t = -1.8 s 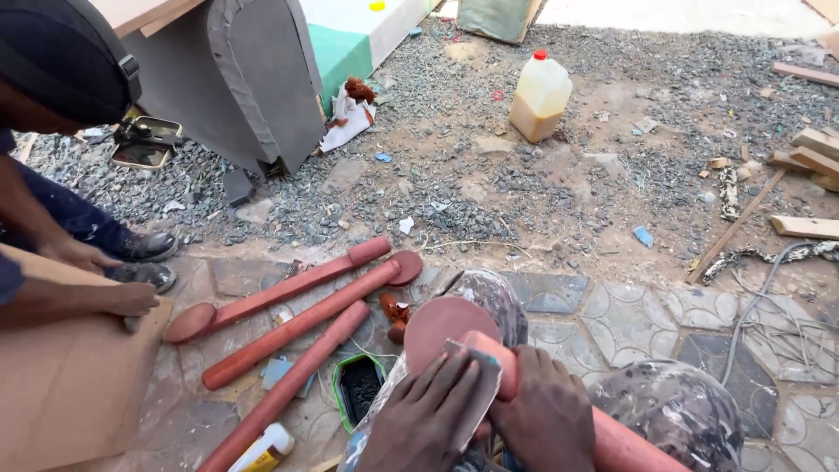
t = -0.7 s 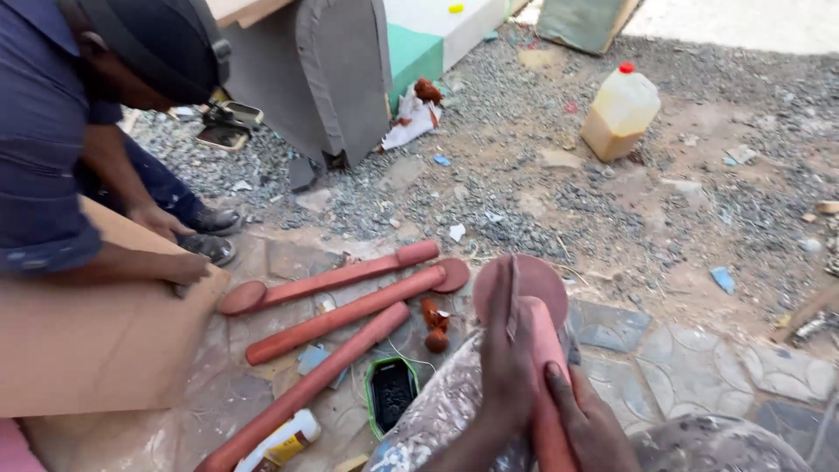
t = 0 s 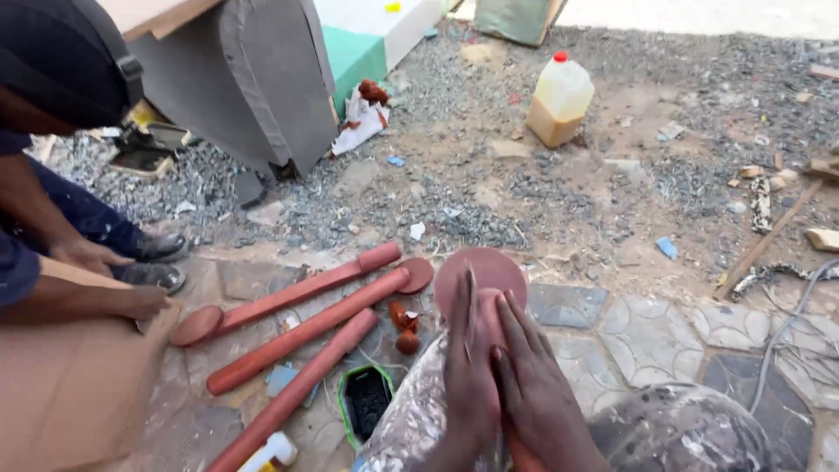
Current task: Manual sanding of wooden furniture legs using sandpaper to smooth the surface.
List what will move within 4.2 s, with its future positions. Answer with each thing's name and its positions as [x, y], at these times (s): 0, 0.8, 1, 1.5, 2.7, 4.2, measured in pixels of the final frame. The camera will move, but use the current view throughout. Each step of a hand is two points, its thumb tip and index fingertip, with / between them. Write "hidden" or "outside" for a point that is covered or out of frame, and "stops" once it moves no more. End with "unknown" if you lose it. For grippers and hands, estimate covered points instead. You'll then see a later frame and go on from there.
reddish wooden leg with disc end: [522, 439] [526, 463] [522, 470] [531, 463] [573, 446] [644, 464]
gray folded sandpaper: [469, 315] [507, 359] [483, 316] [522, 363] [468, 320] [470, 340]
left hand: [480, 322]/[469, 278] [526, 378]/[505, 319] [500, 327]/[483, 282] [533, 412]/[534, 353] [478, 360]/[492, 298] [483, 361]/[485, 307]
right hand: [493, 355]/[502, 305] [498, 371]/[503, 323] [506, 372]/[510, 328] [533, 366]/[529, 358] [553, 384]/[538, 423] outside/[607, 446]

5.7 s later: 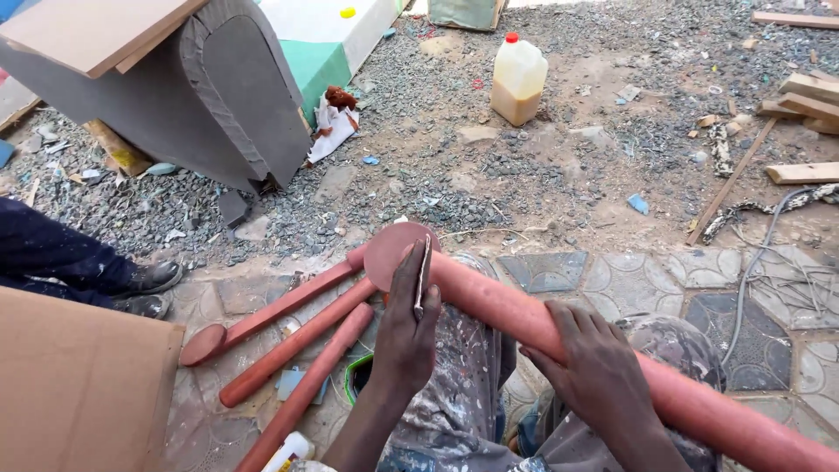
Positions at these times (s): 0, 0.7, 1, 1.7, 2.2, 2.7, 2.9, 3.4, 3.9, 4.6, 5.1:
reddish wooden leg with disc end: [590, 357] [614, 360] [590, 355] [584, 345] [594, 341] [598, 344] [578, 342] [520, 330] [514, 360] [525, 363] [577, 381]
gray folded sandpaper: [422, 275] [459, 283] [439, 286] [436, 301] [624, 352] [610, 356] [481, 313] [810, 447] [779, 433] [809, 469] [461, 323]
left hand: [436, 294]/[423, 247] [480, 308]/[467, 257] [453, 308]/[440, 259] [463, 337]/[448, 270] [624, 396]/[649, 337] [614, 405]/[635, 350] [499, 362]/[501, 286] outside outside/[828, 425] outside [482, 364]/[471, 302]
right hand: [525, 350]/[553, 304] [610, 398]/[644, 337] [549, 372]/[582, 313] [545, 358]/[525, 323] [661, 385]/[655, 354] [659, 386]/[652, 338] [804, 445]/[820, 403] outside/[813, 400] [828, 434]/[791, 406] outside outside

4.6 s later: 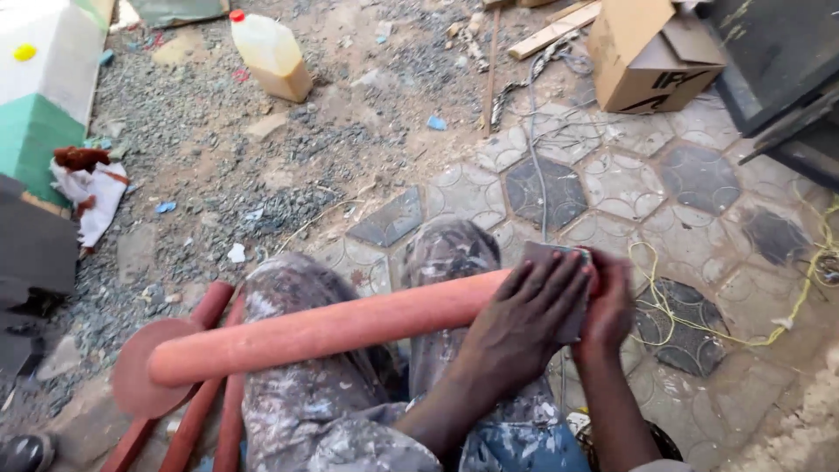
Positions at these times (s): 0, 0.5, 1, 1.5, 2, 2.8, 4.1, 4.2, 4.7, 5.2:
reddish wooden leg with disc end: [370, 323] [420, 313] [434, 313] [464, 287] [452, 288] [461, 290] [476, 259] stops
gray folded sandpaper: [557, 286] [273, 336] [272, 340] [130, 469] [377, 336] [383, 324] [204, 456] [219, 465] outside outside
left hand: [566, 331]/[584, 270] [314, 358]/[266, 312] [288, 374]/[274, 322] outside/[71, 463] [391, 389]/[370, 323] [409, 369]/[375, 307] [198, 451]/[201, 456] outside [310, 421]/[292, 414] [302, 407]/[300, 411]
right hand: [611, 268]/[592, 250] [596, 255]/[584, 251] [402, 357]/[410, 291] [237, 379]/[220, 322] [409, 347]/[378, 292] [416, 308]/[406, 283] [175, 427]/[131, 419] [172, 431]/[161, 435] [226, 384]/[229, 378] [217, 376]/[224, 376]

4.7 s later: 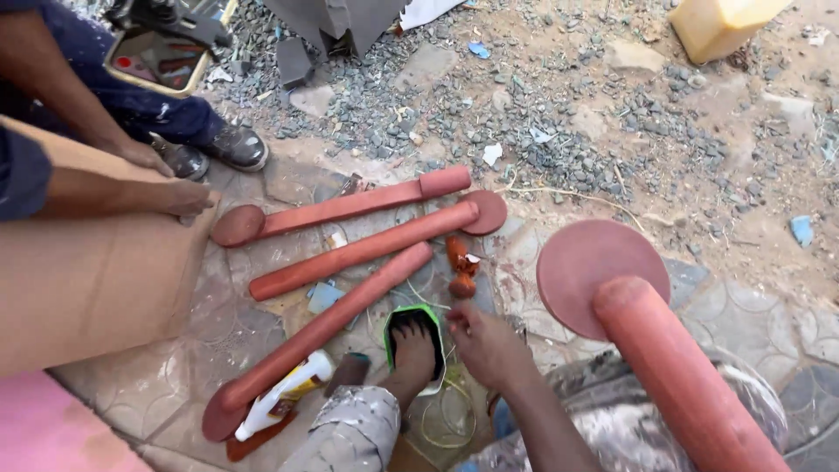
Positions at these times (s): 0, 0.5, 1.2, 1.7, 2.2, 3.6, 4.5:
reddish wooden leg with disc end: [708, 413] [708, 413] [708, 413] [708, 413] [708, 413] [708, 413] [663, 410]
dark brown wet sandpaper: hidden hidden hidden [418, 331] [419, 331] [436, 377] [549, 357]
left hand: [425, 346]/[418, 324] [431, 332]/[425, 330] [425, 340]/[421, 334] [432, 334]/[425, 339] [433, 335]/[428, 341] [448, 378]/[438, 373] [523, 368]/[527, 322]
right hand: [455, 330]/[455, 319] [455, 315]/[453, 311] [446, 322]/[447, 324] [444, 325]/[445, 324] [448, 334]/[443, 325] [466, 348]/[472, 337] outside

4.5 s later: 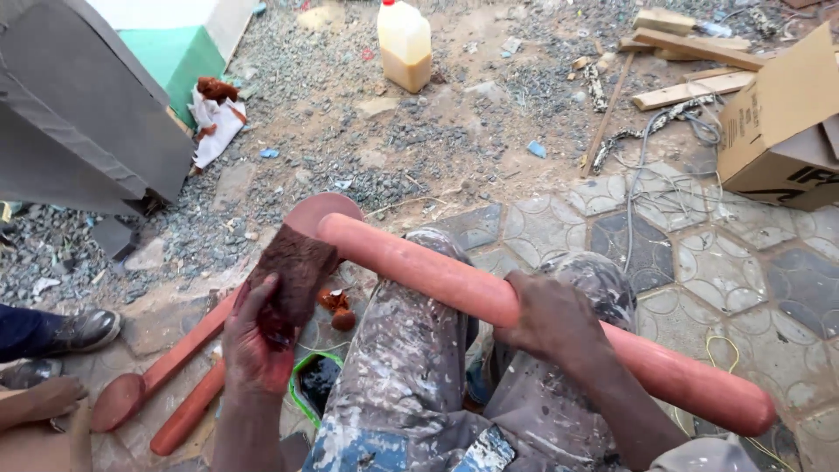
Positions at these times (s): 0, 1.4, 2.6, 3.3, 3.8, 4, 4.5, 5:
reddish wooden leg with disc end: [524, 312] [528, 310] [521, 294] [523, 279] [537, 284] [529, 272] [523, 284] [529, 301]
dark brown wet sandpaper: [291, 275] [493, 271] [338, 206] [510, 279] [440, 240] [468, 234] [368, 151] [475, 264]
left hand: [269, 286]/[270, 266] [498, 308]/[505, 283] [354, 227]/[350, 201] [522, 337]/[522, 295] [457, 283]/[453, 242] [466, 279]/[479, 239] [375, 144]/[377, 135] [503, 297]/[500, 256]
right hand: [502, 333]/[516, 301] [511, 312]/[534, 286] [502, 307]/[529, 289] [527, 322]/[550, 274] [542, 315]/[551, 278] [545, 314]/[551, 274] [560, 325]/[576, 286] [567, 318]/[564, 277]

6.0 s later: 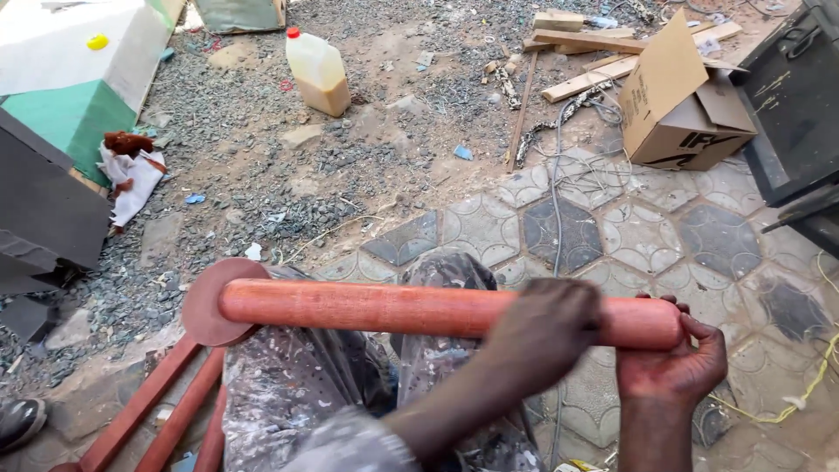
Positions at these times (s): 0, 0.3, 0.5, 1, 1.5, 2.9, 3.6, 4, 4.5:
reddish wooden leg with disc end: [439, 311] [416, 316] [413, 317] [401, 316] [422, 300] [441, 326] [402, 343] [401, 326] [430, 4]
dark brown wet sandpaper: [566, 299] [626, 298] [642, 302] [624, 298] [388, 304] [511, 317] [234, 334] [93, 441] [272, 291]
left hand: [601, 322]/[591, 306] [641, 350]/[643, 295] [650, 354]/[667, 305] [602, 361]/[644, 309] [355, 365]/[397, 328] [548, 366]/[534, 316] [271, 374]/[257, 320] outside/[66, 443] [193, 306]/[242, 286]
right hand: [691, 325]/[685, 306] [673, 312]/[665, 294] [665, 310]/[667, 292] [683, 298]/[613, 279] [662, 286]/[645, 276] [649, 311]/[643, 307] [486, 340]/[482, 293] [298, 336]/[288, 300] [338, 4]/outside

